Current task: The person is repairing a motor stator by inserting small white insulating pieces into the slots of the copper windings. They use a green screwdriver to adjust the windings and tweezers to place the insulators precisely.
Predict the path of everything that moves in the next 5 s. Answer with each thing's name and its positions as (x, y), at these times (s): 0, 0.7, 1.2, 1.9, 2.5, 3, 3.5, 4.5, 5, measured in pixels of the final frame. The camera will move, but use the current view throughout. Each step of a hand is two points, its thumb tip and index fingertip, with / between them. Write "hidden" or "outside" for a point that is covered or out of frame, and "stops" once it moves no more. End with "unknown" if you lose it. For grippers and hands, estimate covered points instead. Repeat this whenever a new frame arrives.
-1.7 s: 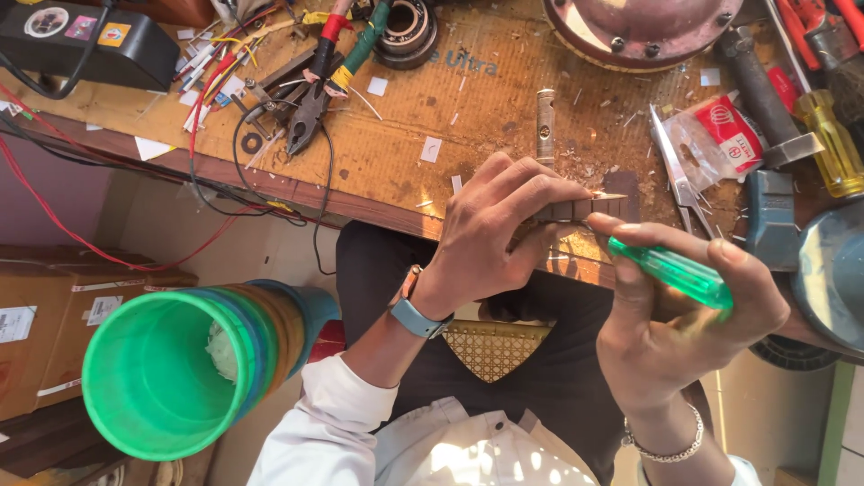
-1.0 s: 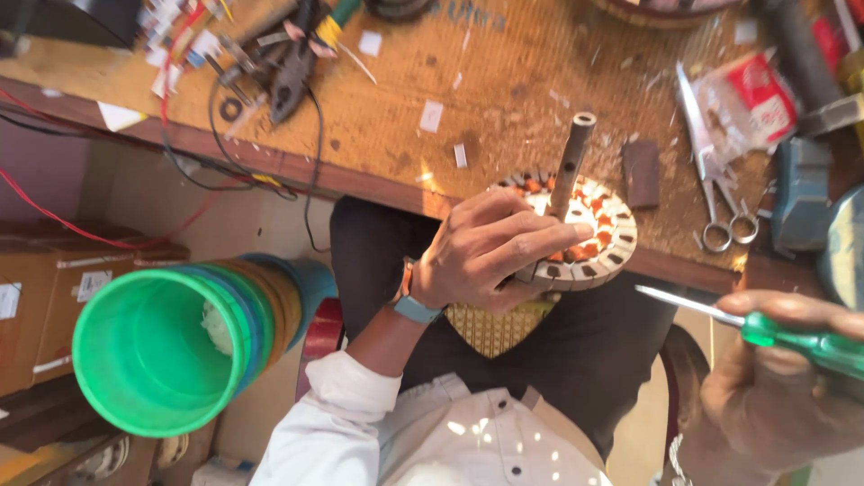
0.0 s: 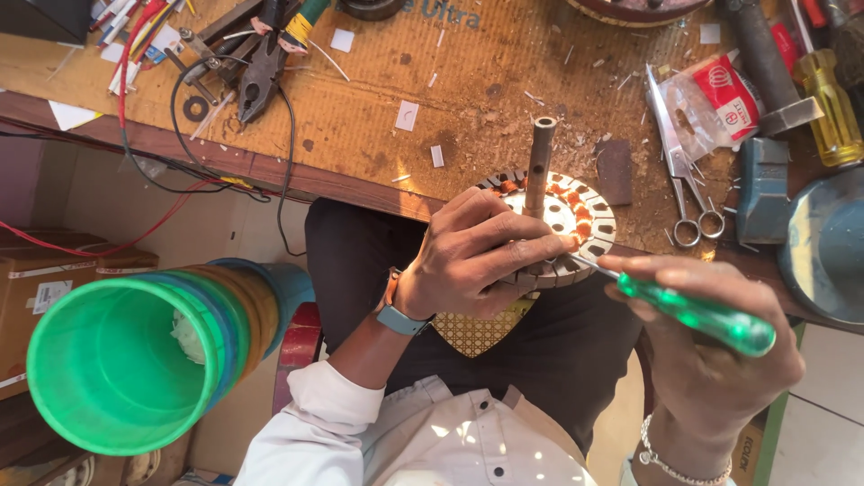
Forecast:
round motor stator with copper windings: (551, 229) (548, 227) (556, 216) (563, 161) (566, 135) (562, 133) (571, 132) (556, 153) (534, 117)
metal motor shaft: (537, 170) (455, 336) (455, 336) (455, 336) hidden hidden (510, 343) (633, 293) (537, 238)
green-handled screwdriver: (668, 301) (659, 291) (694, 262) (690, 144) stops
left hand: (536, 273)/(566, 240) (543, 264)/(566, 229) (555, 249)/(567, 209) (540, 195)/(537, 102) (543, 167)/(553, 94) (540, 164)/(550, 94) (547, 164)/(555, 95) (534, 180)/(540, 122) (514, 152)/(494, 89)
right hand: (633, 285)/(668, 267) (629, 272)/(672, 263) (676, 238)/(726, 225) (749, 148)/(785, 123) (432, 292)/(421, 273) (446, 293)/(433, 274) (512, 290)/(500, 271) (614, 286)/(630, 257) (590, 222)/(603, 201)

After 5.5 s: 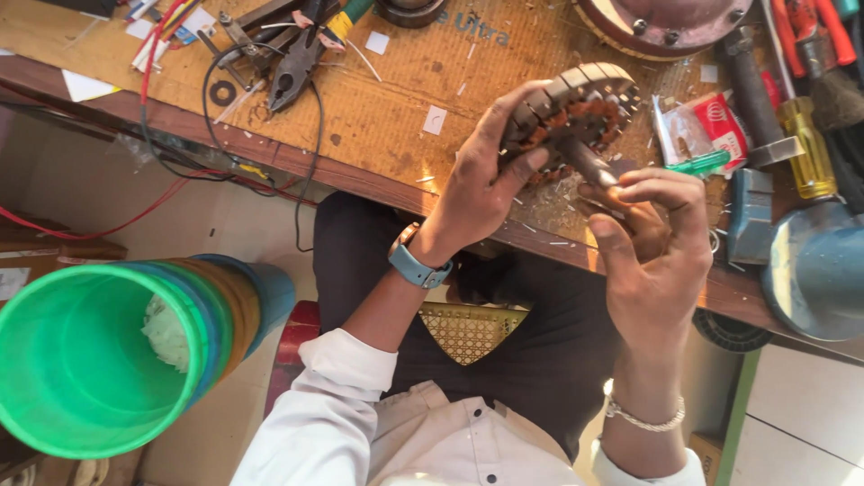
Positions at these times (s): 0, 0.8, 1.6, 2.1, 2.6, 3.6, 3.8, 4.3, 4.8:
round motor stator with copper windings: (568, 124) (586, 148) (615, 144) (608, 139) (614, 146) (612, 157) (616, 156) (619, 168) (611, 165)
metal motor shaft: (589, 165) (586, 148) (640, 86) (630, 54) (640, 55) (662, 92) (669, 89) (648, 90) (619, 81)
green-handled screwdriver: (684, 167) (684, 167) (684, 167) (684, 167) (684, 167) (698, 162) (700, 159) (834, 217) (750, 186)
left hand: (547, 152)/(536, 86) (558, 178)/(573, 119) (576, 175)/(615, 109) (592, 159)/(635, 107) (587, 159)/(622, 123) (582, 170)/(627, 131) (587, 169)/(629, 129) (606, 184)/(635, 144) (599, 185)/(626, 140)
right hand: (595, 216)/(626, 195) (572, 216)/(600, 208) (619, 173)/(655, 143) (637, 175)/(626, 157) (614, 171)/(623, 172) (757, 133)/(757, 113) (744, 167)/(754, 127) outside/(849, 214) (738, 188)/(857, 137)

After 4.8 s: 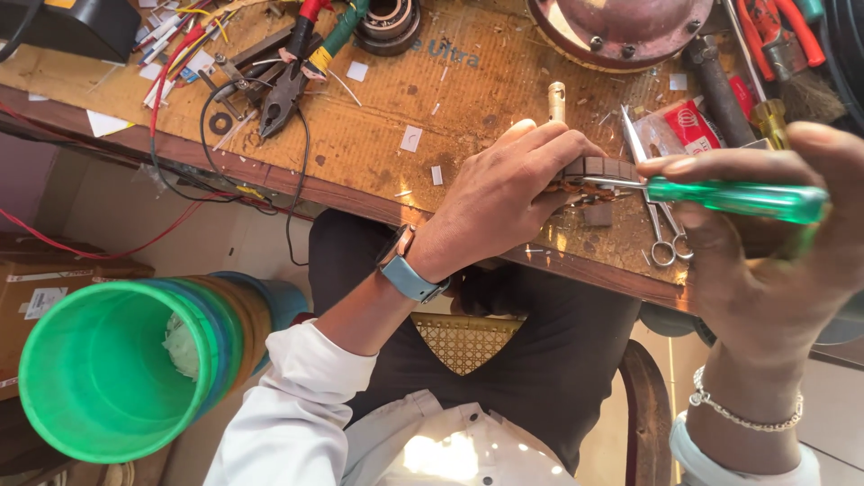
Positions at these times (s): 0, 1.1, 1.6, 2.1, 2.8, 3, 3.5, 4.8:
round motor stator with copper windings: (581, 180) (568, 183) (562, 176) (564, 179) (553, 189) (559, 188) (574, 181) (581, 166)
metal motor shaft: (556, 105) (546, 114) (548, 107) (558, 111) (583, 121) (586, 121) (581, 116) (629, 156)
green-handled screwdriver: (705, 194) (671, 178) (643, 218) (724, 200) (685, 241) (684, 217) (678, 252) (634, 243)
left hand: (572, 198)/(591, 156) (577, 203)/(594, 152) (568, 199)/(588, 148) (560, 205)/(586, 155) (555, 215)/(590, 168) (560, 215)/(590, 168) (563, 204)/(593, 160) (569, 159)/(605, 84)
right hand: (690, 197)/(784, 145) (654, 190)/(744, 102) (613, 203)/(667, 204) (701, 193)/(788, 159) (659, 234)/(736, 211) (674, 213)/(742, 187) (668, 241)/(718, 232) (610, 236)/(624, 197)

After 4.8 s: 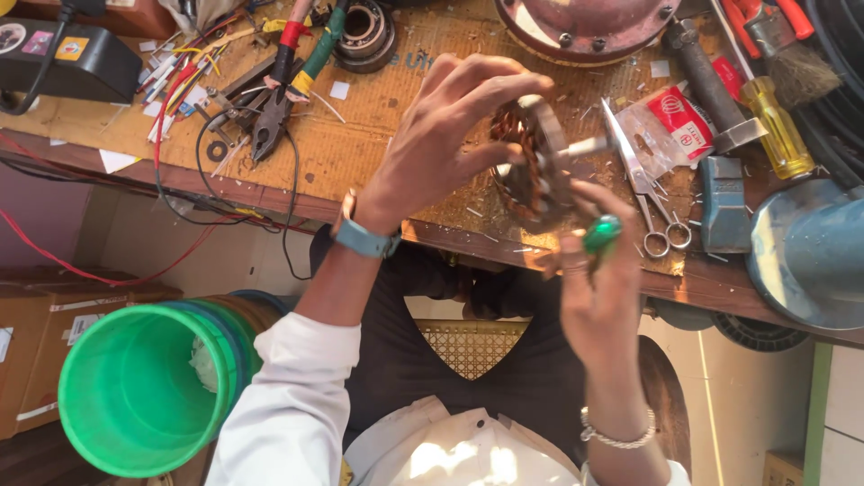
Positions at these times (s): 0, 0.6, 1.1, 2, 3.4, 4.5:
round motor stator with copper windings: (532, 163) (531, 207) (519, 177) (530, 189) (528, 182) (528, 180)
metal motor shaft: (578, 150) (492, 252) (492, 233) stops
green-handled screwdriver: (601, 236) (625, 280) (705, 280) (699, 292) (620, 243) (611, 269)
left hand: (522, 157)/(543, 81) (513, 233)/(541, 184) (521, 197)/(536, 148) (524, 208)/(542, 167) stops
right hand: (566, 231)/(581, 191) (582, 287)/(591, 258) (683, 275)/(697, 271) (702, 308)/(699, 279) (570, 223)/(607, 218) (558, 235)/(579, 227)

